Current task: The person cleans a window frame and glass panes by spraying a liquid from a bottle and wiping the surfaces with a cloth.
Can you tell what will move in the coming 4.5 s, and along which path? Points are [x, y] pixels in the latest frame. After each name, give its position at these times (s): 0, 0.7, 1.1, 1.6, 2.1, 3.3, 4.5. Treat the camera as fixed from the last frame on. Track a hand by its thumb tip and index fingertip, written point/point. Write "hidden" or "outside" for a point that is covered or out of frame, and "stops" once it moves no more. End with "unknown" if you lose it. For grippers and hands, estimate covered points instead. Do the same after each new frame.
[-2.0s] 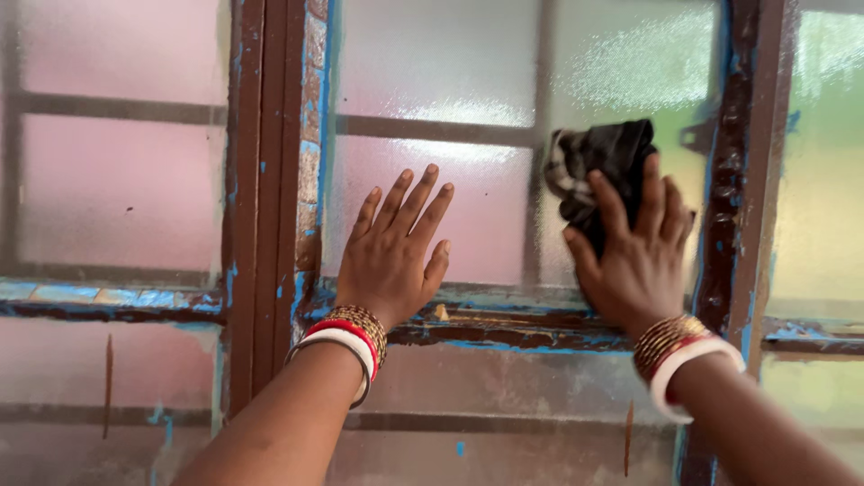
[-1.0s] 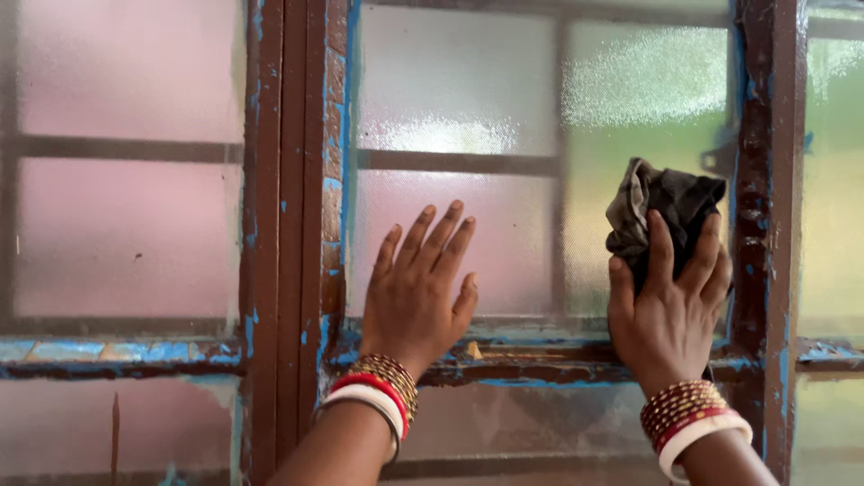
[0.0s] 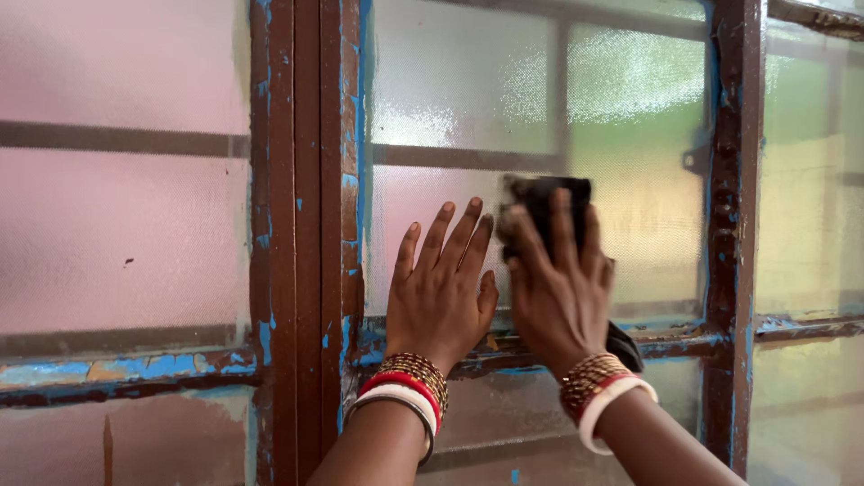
dark cleaning cloth: [549, 225] [651, 171] [623, 227] [623, 153] [570, 220] [529, 198] [571, 192]
left hand: [490, 275]/[486, 217] [491, 277]/[490, 218] [490, 270]/[483, 209] [494, 268]/[484, 209] [489, 270]/[479, 209] [484, 273]/[475, 215] [491, 254]/[485, 198]
right hand: [522, 259]/[527, 207] [613, 205]/[621, 161] [580, 264]/[590, 215] [584, 194]/[585, 144] [546, 264]/[540, 217] [498, 237]/[500, 184] [530, 222]/[545, 176]

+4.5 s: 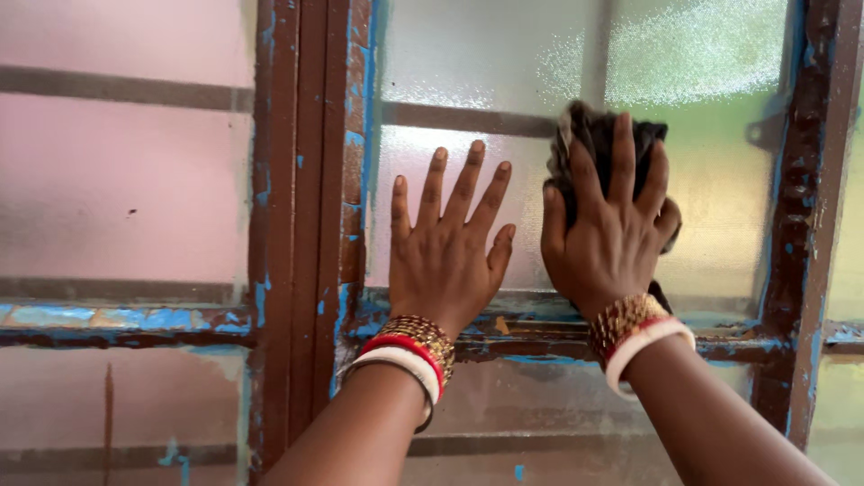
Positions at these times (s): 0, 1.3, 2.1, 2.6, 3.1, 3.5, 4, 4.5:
dark cleaning cloth: [607, 162] [555, 165] [701, 180] [557, 179] [676, 179] [552, 160] [701, 114] [560, 164]
left hand: [509, 227]/[506, 163] [494, 233]/[493, 174] [504, 247]/[497, 180] [497, 240]/[488, 179] [483, 250]/[483, 186] [486, 248]/[473, 178] [484, 251]/[476, 184] [481, 248]/[473, 176]
right hand: [558, 195]/[578, 143] [504, 205]/[520, 150] [646, 195]/[678, 160] [531, 214]/[533, 165] [633, 213]/[647, 168] [518, 195]/[527, 144] [655, 131]/[679, 95] [522, 197]/[549, 148]

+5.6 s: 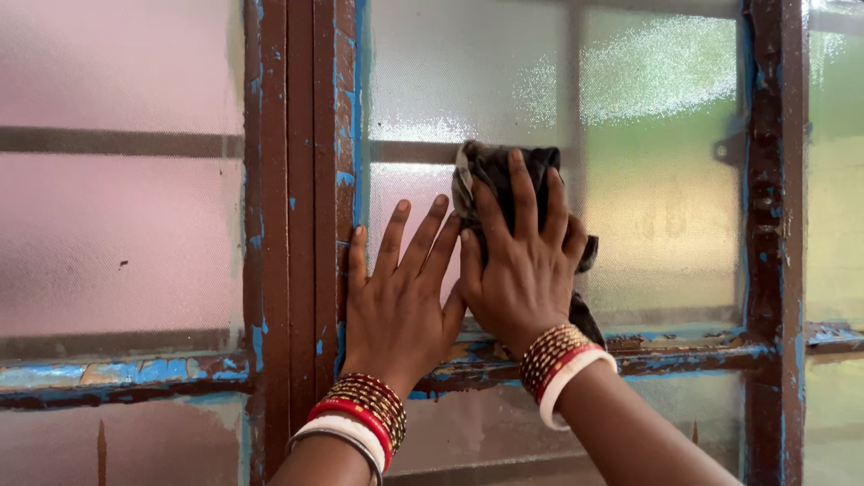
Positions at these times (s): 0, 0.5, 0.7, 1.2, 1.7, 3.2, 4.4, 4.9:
dark cleaning cloth: [510, 196] [572, 135] [621, 140] [692, 210] [502, 203] [471, 181] [434, 253] [425, 158]
left hand: [466, 279]/[456, 211] [466, 281]/[456, 218] [464, 287]/[456, 224] [465, 295]/[454, 230] [460, 300]/[449, 229] [452, 286]/[432, 211] [480, 274]/[475, 216] [473, 189]/[464, 125]
right hand: [472, 236]/[483, 181] [534, 175]/[546, 125] [581, 175]/[595, 129] [640, 225]/[678, 190] [473, 235]/[490, 183] [440, 205]/[444, 141] [600, 213]/[597, 171] [601, 217]/[597, 174]

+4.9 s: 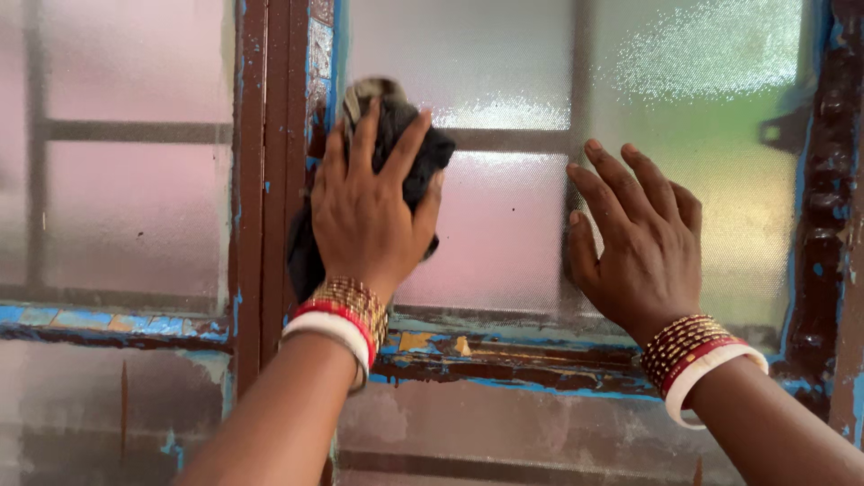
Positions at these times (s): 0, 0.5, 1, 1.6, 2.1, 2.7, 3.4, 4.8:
dark cleaning cloth: [385, 151] [393, 161] [568, 197] [386, 205] [561, 228] [376, 214] [510, 200] [450, 174]
left hand: [439, 183]/[424, 117] [447, 196]/[436, 130] [615, 239]/[640, 170] [450, 225]/[429, 160] [600, 274]/[627, 207] [444, 235]/[420, 169] [550, 251]/[563, 175] [508, 201]/[495, 132]
right hand: [580, 216]/[577, 168] [586, 216]/[583, 173] [661, 188]/[673, 146] [646, 188]/[643, 170] [667, 193]/[654, 176] [657, 200]/[638, 194] [671, 201]/[653, 199] [653, 203]/[637, 205]

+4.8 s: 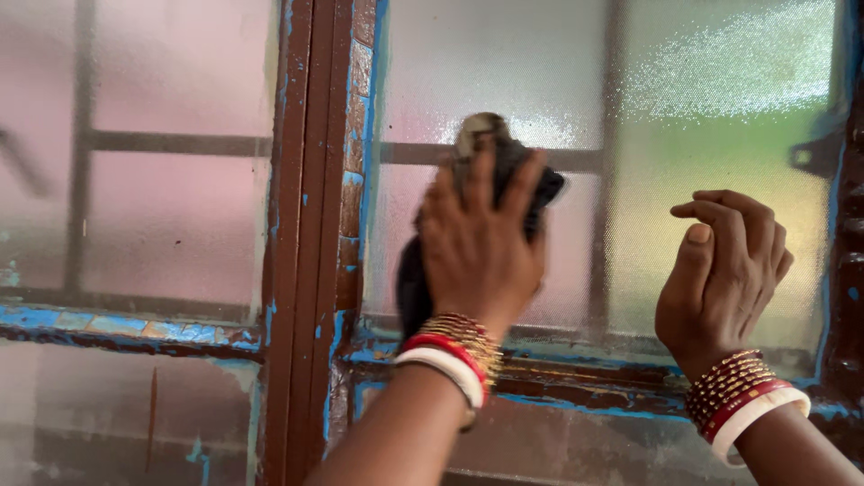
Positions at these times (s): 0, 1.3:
dark cleaning cloth: [486, 189] [600, 195]
left hand: [544, 217]/[534, 149] [700, 213]/[646, 139]
right hand: [697, 223]/[675, 223] [716, 234]/[700, 231]

